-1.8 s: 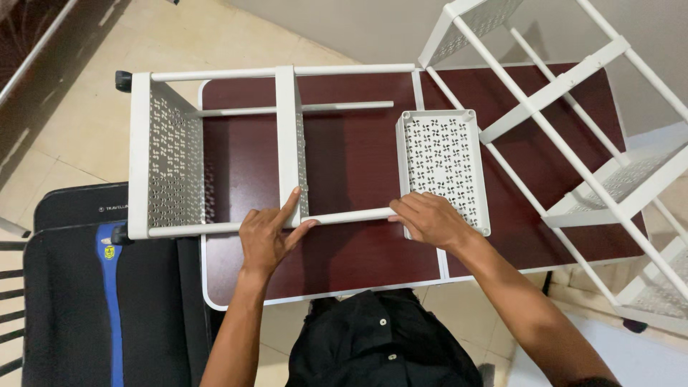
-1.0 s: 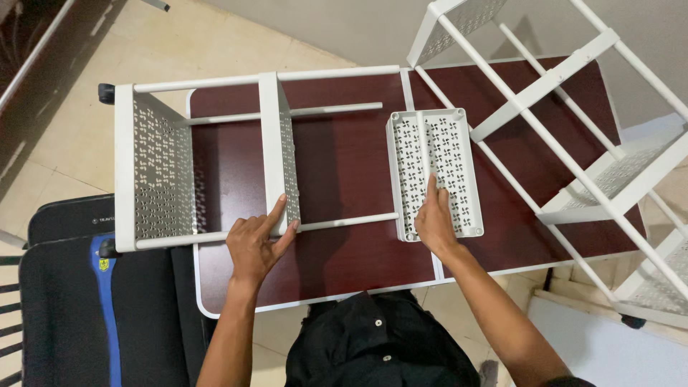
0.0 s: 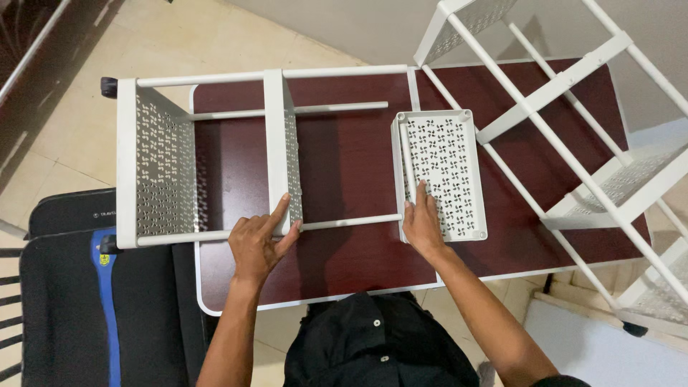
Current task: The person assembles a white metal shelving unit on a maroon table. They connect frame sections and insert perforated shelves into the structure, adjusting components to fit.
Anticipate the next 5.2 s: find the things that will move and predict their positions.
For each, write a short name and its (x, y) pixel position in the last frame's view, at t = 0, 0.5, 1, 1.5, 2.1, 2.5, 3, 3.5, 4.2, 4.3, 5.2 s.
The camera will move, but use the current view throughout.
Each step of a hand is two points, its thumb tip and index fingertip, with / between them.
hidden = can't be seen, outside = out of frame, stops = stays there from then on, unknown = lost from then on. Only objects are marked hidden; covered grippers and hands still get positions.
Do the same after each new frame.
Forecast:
white two-shelf rack frame with casters: (221, 158) (220, 156) (210, 152) (198, 150) (194, 144) (200, 141) (200, 143) (202, 144) (201, 137) stops
short white rod: (351, 221) (348, 223) (351, 221) (366, 201) (363, 184) (374, 173) (373, 175) (374, 173) (377, 168) (376, 167) (382, 174)
left hand: (300, 222)/(286, 195) (300, 215)/(287, 189) (295, 141)/(279, 123) (303, 126)/(272, 82) (297, 198)/(282, 145) (306, 186)/(293, 130) (317, 163)/(297, 173) (304, 165)/(299, 172) (310, 172)/(298, 173) (308, 170)/(298, 171) (324, 181)/(296, 175)
right hand: (408, 209)/(425, 188) (389, 218)/(395, 191) (376, 224)/(378, 203) (389, 203)/(407, 196) (386, 186)/(409, 182) (398, 178)/(401, 157) (402, 176)/(390, 159) (397, 172)/(390, 165) (406, 174)/(397, 156) (403, 175)/(396, 157) (394, 183)/(380, 162)

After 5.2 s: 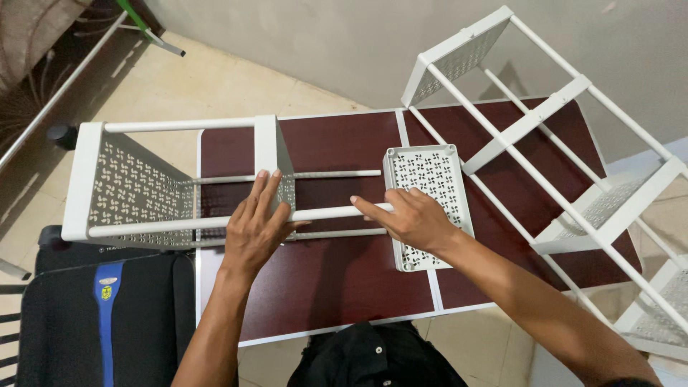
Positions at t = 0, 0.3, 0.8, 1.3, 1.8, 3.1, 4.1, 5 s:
short white rod: (345, 212) (344, 210) (342, 209) (341, 211) (344, 209) (399, 200) (394, 199) (394, 199)
short white rod: (340, 233) (340, 233) (340, 233) (340, 233) (340, 233) (340, 233) (338, 229) (333, 258)
left hand: (305, 218)/(278, 214) (308, 220)/(277, 218) (311, 220)/(278, 217) (312, 221)/(275, 218) (309, 219)/(276, 219) (297, 204)/(272, 220) (262, 227)/(238, 207) (285, 206)/(266, 183)
right hand: (368, 218)/(354, 200) (369, 217)/(355, 201) (375, 215)/(368, 197) (374, 223)/(374, 196) (390, 213)/(388, 198) (412, 234)/(413, 220) (361, 246)/(355, 225) (355, 264)/(363, 257)

